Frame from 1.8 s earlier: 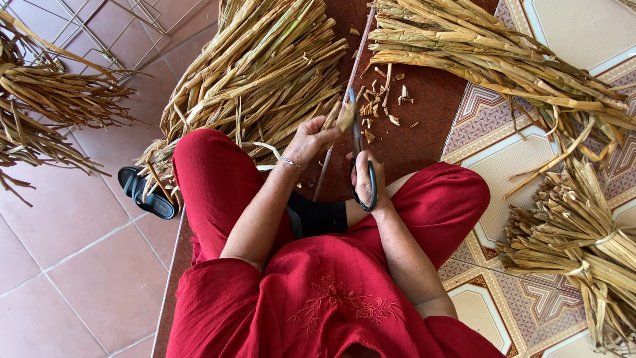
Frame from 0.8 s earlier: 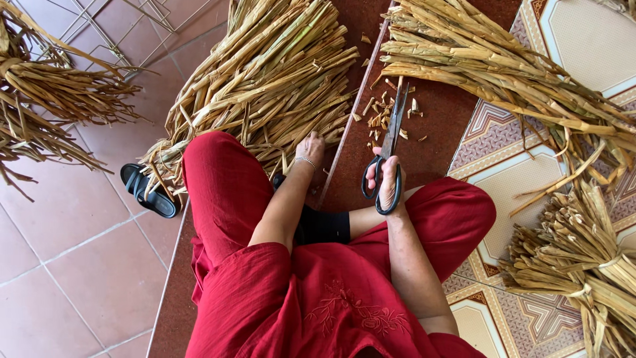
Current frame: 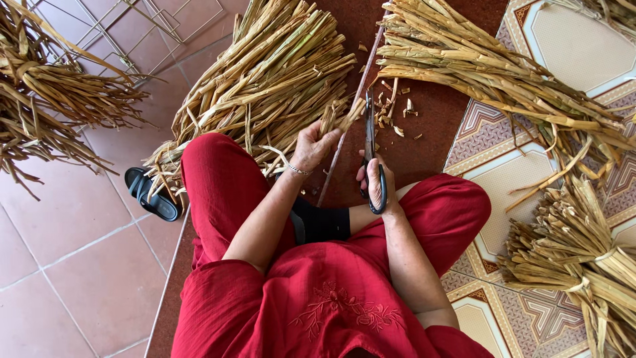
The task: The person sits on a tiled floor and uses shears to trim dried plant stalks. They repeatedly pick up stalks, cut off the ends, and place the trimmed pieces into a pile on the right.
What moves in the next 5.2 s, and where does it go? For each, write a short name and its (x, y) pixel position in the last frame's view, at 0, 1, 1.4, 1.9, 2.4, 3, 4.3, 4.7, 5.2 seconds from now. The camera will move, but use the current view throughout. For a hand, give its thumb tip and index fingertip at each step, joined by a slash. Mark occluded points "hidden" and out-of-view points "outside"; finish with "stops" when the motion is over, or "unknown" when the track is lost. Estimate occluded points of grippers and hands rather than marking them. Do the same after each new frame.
black-handled metal shears: (371, 152) (382, 150) (383, 150) (374, 151) (371, 152) (369, 153) (378, 152) (378, 153) (366, 154)
small bunch of dried stalks: (329, 122) (314, 119) (310, 123) (309, 117) (321, 129) (333, 127) (316, 113) (319, 110) (328, 125)
left hand: (338, 131)/(339, 131) (321, 123)/(323, 127) (311, 132)/(307, 126) (314, 126)/(312, 124) (332, 136)/(334, 137) (340, 137)/(342, 132) (315, 120)/(309, 117) (318, 122)/(316, 119) (341, 131)/(340, 132)
right hand: (374, 159)/(361, 152) (383, 161)/(366, 161) (389, 157)/(369, 158) (376, 158)/(363, 159) (376, 158)/(362, 152) (365, 162)/(365, 158) (383, 161)/(365, 160) (382, 162)/(364, 161) (369, 161)/(359, 156)

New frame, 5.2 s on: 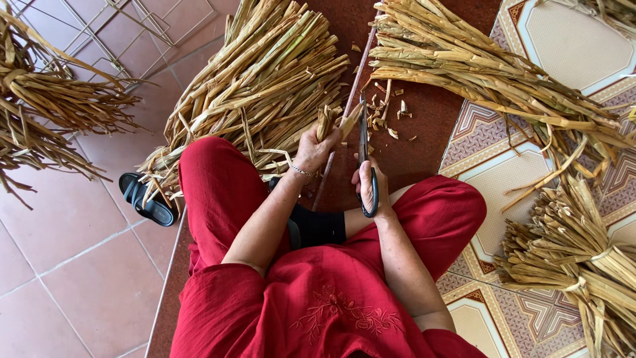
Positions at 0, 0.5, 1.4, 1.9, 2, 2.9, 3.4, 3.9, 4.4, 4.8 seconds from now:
black-handled metal shears: (364, 154) (361, 158) (355, 165) (354, 162) (353, 163) (373, 150) (374, 150) (369, 153) (363, 156) (356, 161)
small bunch of dried stalks: (325, 125) (320, 127) (323, 124) (324, 126) (324, 126) (325, 119) (313, 108) (326, 133) (326, 133) (321, 123)
left hand: (339, 131)/(338, 132) (334, 130)/(333, 131) (336, 127)/(337, 126) (338, 130)/(338, 134) (338, 131)/(339, 134) (321, 127)/(321, 124) (317, 114)/(313, 111) (333, 135)/(325, 132) (338, 130)/(332, 131) (338, 127)/(337, 127)
right hand: (367, 161)/(356, 155) (362, 167)/(357, 157) (352, 171)/(351, 169) (355, 167)/(347, 166) (356, 167)/(346, 170) (380, 159)/(361, 158) (378, 159)/(362, 158) (368, 159)/(366, 150) (362, 162)/(357, 160) (357, 167)/(353, 156)

